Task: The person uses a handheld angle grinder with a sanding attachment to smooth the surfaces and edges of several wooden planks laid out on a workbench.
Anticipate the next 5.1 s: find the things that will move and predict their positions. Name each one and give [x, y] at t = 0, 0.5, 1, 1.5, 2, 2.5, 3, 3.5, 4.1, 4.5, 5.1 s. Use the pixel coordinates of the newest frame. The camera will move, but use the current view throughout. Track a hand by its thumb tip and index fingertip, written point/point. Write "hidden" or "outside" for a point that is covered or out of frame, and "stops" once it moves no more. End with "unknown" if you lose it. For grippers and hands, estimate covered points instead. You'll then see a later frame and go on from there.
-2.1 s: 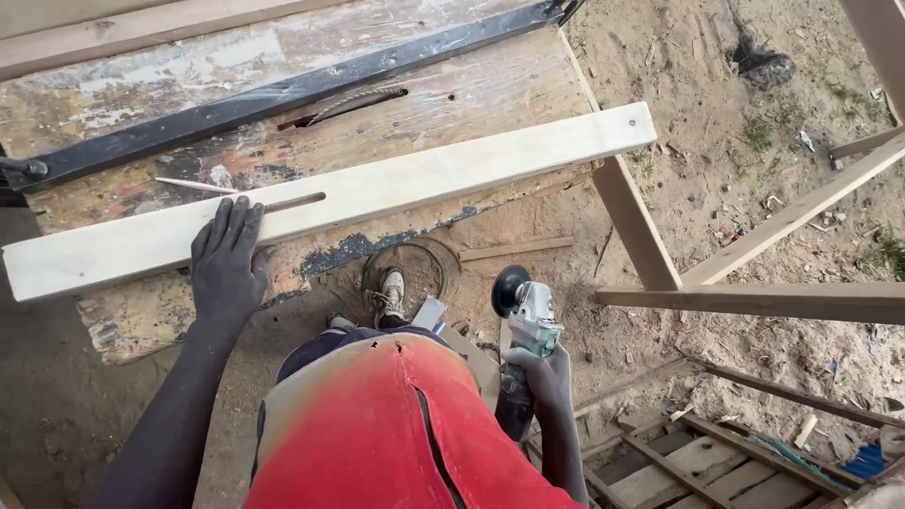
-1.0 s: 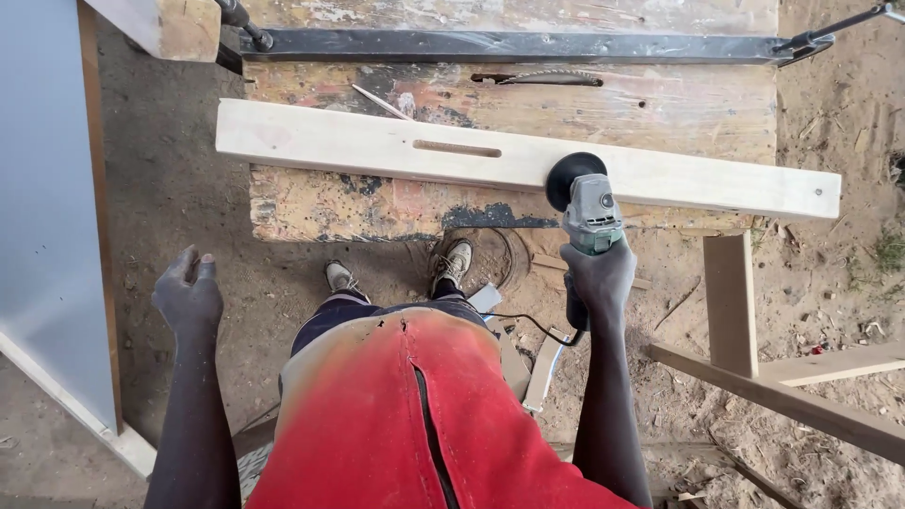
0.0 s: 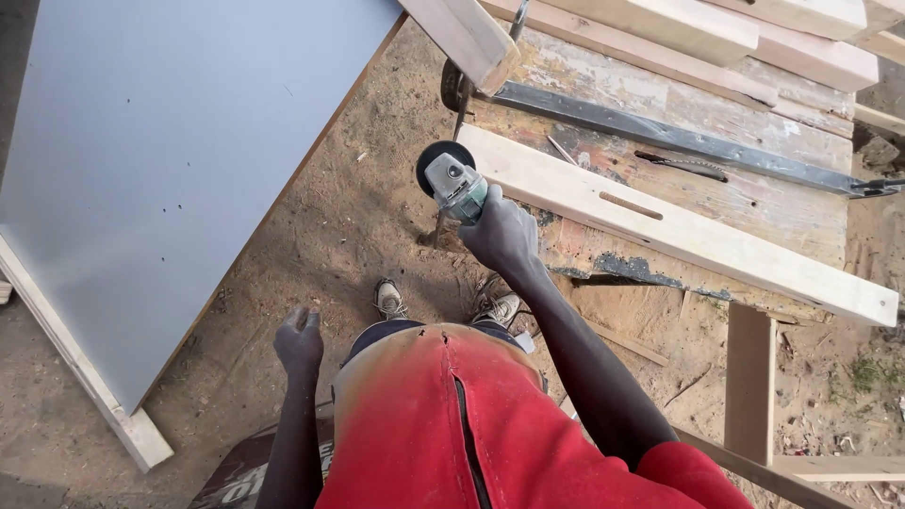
green and silver angle grinder with sanding disc: [461, 195] [692, 241] [863, 301] [813, 308] outside outside outside outside outside outside outside
long pale wooden plank with mortise slots: [672, 230] [672, 230] [672, 230] [680, 231] [729, 236] [837, 258] outside outside outside stops
left hand: [314, 309]/[304, 307] [403, 248]/[395, 241] [665, 236]/[669, 196] [651, 247]/[661, 199] [753, 277]/[736, 222] [868, 323]/[867, 281] outside outside outside outside outside
right hand: [462, 230]/[485, 212] [663, 259]/[678, 252] [830, 296]/[841, 305] [786, 315]/[797, 319] outside outside outside outside outside outside outside

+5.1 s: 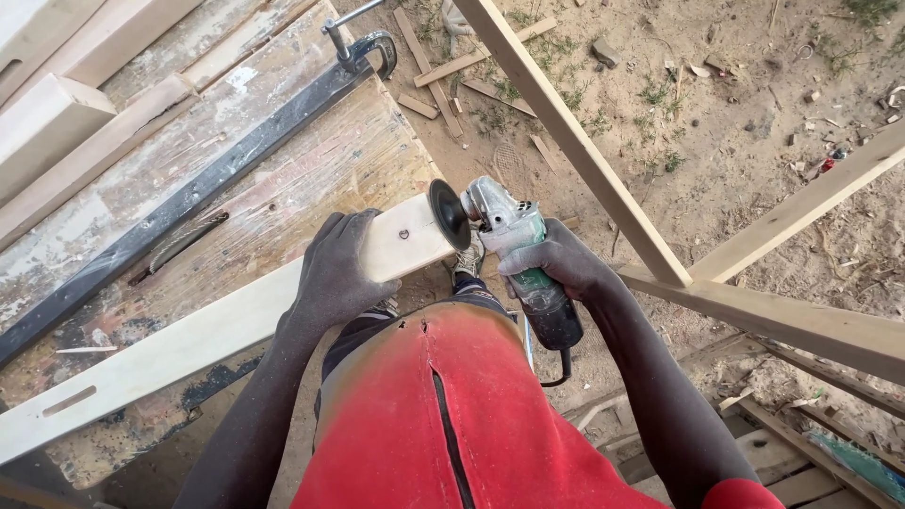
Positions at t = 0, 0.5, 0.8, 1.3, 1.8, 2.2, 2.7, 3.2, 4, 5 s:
green and silver angle grinder with sanding disc: [522, 252] [533, 258] [527, 267] [519, 244] [525, 260] [515, 259] [520, 268] [511, 277] [510, 281] [509, 300]
long pale wooden plank with mortise slots: [212, 328] [205, 335] [207, 339] [203, 349] [209, 344] [206, 346] [201, 341] [196, 333] [178, 350] [205, 354]
left hand: [403, 278]/[378, 211] [398, 276]/[369, 207] [405, 288]/[378, 220] [403, 293]/[383, 232] [399, 292]/[380, 228] [404, 295]/[387, 234] [396, 281]/[371, 218] [381, 272]/[377, 210] [369, 286]/[394, 228] [349, 287]/[375, 269]
right hand: [503, 273]/[501, 260] [511, 270]/[512, 263] [508, 283]/[508, 275] [501, 267]/[501, 257] [505, 289]/[509, 277] [494, 287]/[498, 275] [502, 290]/[504, 280] [493, 292]/[496, 288] [488, 299]/[491, 288] [491, 311]/[492, 298]

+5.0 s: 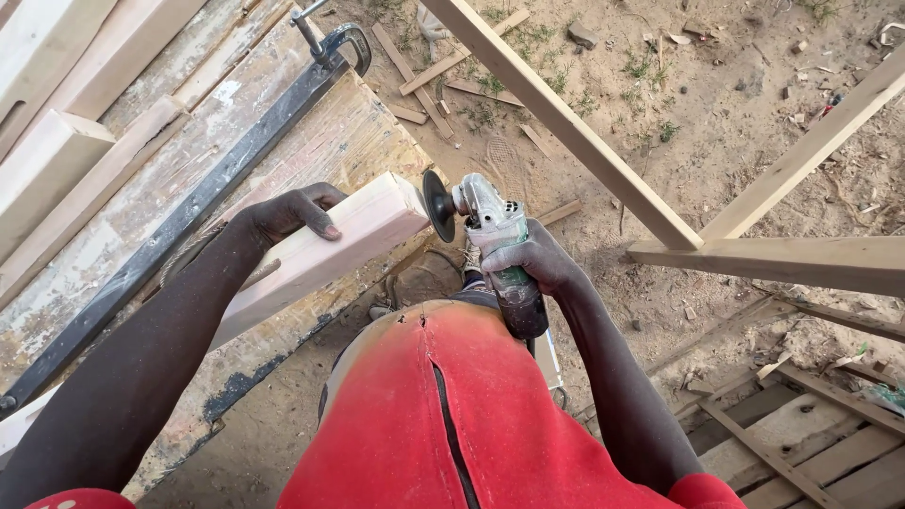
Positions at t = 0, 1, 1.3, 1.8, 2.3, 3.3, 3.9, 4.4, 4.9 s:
green and silver angle grinder with sanding disc: [502, 247] [493, 235] [491, 228] [489, 221] [460, 206] [440, 245] [476, 269] [530, 251] [481, 240]
long pale wooden plank with mortise slots: [205, 318] [178, 339] [184, 340] [198, 332] [198, 338] [167, 357] [176, 361] [192, 381] [93, 477]
left hand: [339, 245]/[365, 232] [339, 265]/[378, 231] [345, 275]/[381, 235] [381, 250]/[364, 192] [295, 314]/[245, 273] [260, 325]/[175, 309] [189, 297]/[179, 291] [163, 387]/[170, 385] outside/[43, 491]
right hand: [486, 261]/[485, 249] [476, 250]/[463, 234] [475, 250]/[464, 234] [476, 242]/[473, 230] [443, 228]/[447, 217] [429, 269]/[439, 258] [460, 282]/[468, 273] [509, 265]/[517, 258] [464, 263]/[470, 253]

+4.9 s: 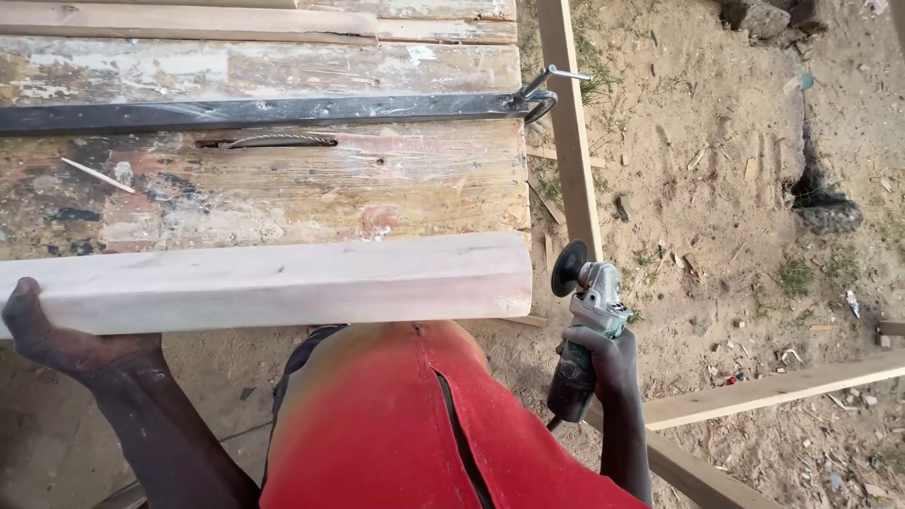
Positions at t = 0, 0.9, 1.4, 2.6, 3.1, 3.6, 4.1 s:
green and silver angle grinder with sanding disc: [590, 328] [548, 359] [535, 428] [582, 316] [586, 308] [610, 302] [608, 287]
long pale wooden plank with mortise slots: [127, 293] outside [225, 192] [303, 238] [321, 238] [327, 221] [332, 229]
left hand: [30, 288]/[53, 268] [44, 108]/outside [256, 236]/[259, 164] [474, 267]/[483, 214] [478, 272]/[491, 220] [479, 258]/[491, 198] [480, 269]/[492, 213]
right hand: [566, 335]/[569, 329] [522, 356]/[523, 354] [510, 420]/[514, 423] [565, 315]/[567, 311] [574, 310]/[571, 304] [595, 308]/[594, 305] [592, 297]/[591, 289]

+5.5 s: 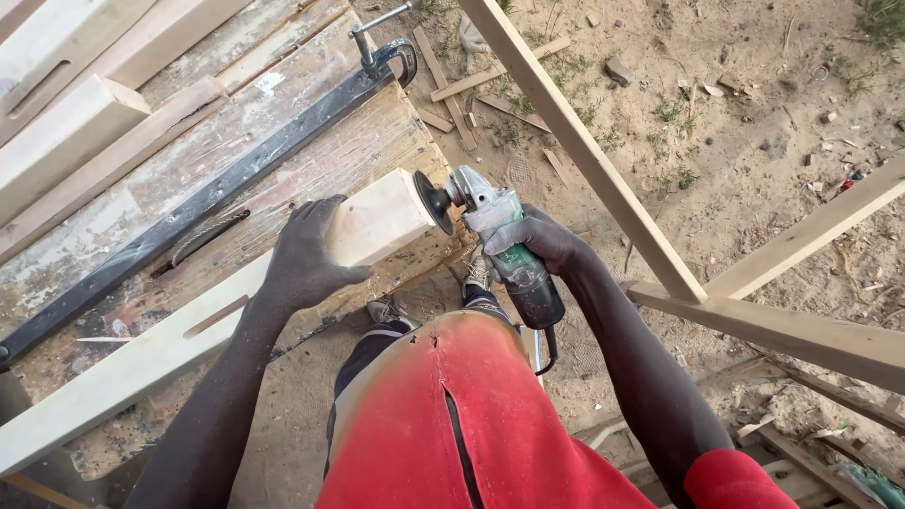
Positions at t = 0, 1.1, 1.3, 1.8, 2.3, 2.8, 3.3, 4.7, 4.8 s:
green and silver angle grinder with sanding disc: [502, 238] [500, 265] [494, 269] [464, 285] [466, 302] [469, 313] [467, 307] [477, 277] [479, 274]
long pale wooden plank with mortise slots: [198, 332] [224, 317] [220, 315] [209, 310] [217, 297] [215, 320] [210, 334] [186, 350] [183, 349]
left hand: [377, 276]/[345, 204] [358, 271]/[382, 222] [343, 266]/[368, 231] [328, 223]/[340, 201] [314, 209]/[331, 195] [331, 242]/[347, 222] [342, 260]/[356, 235] [346, 289]/[362, 273] [345, 286]/[362, 269]
right hand: [490, 256]/[482, 246] [484, 282]/[479, 266] [475, 286]/[473, 273] [444, 298]/[451, 289] [444, 313]/[450, 304] [445, 327]/[453, 316] [444, 327]/[453, 316] [456, 304]/[464, 295] [465, 299]/[468, 288]

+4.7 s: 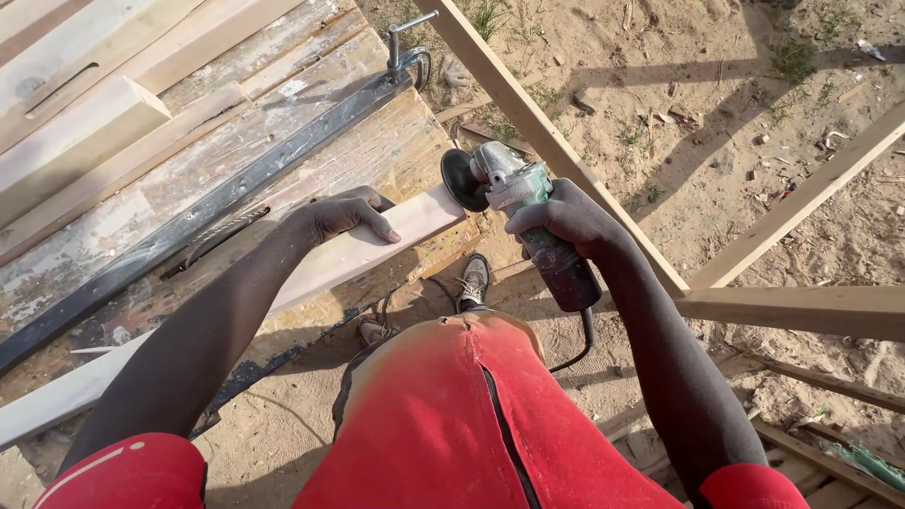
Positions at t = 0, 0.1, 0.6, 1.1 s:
green and silver angle grinder with sanding disc: [526, 208] [525, 209] [521, 232] [522, 224]
long pale wooden plank with mortise slots: [233, 304] [231, 303] [241, 288] [193, 336]
left hand: [391, 242]/[402, 231] [389, 239]/[401, 228] [368, 219]/[379, 208] [376, 207]/[379, 204]

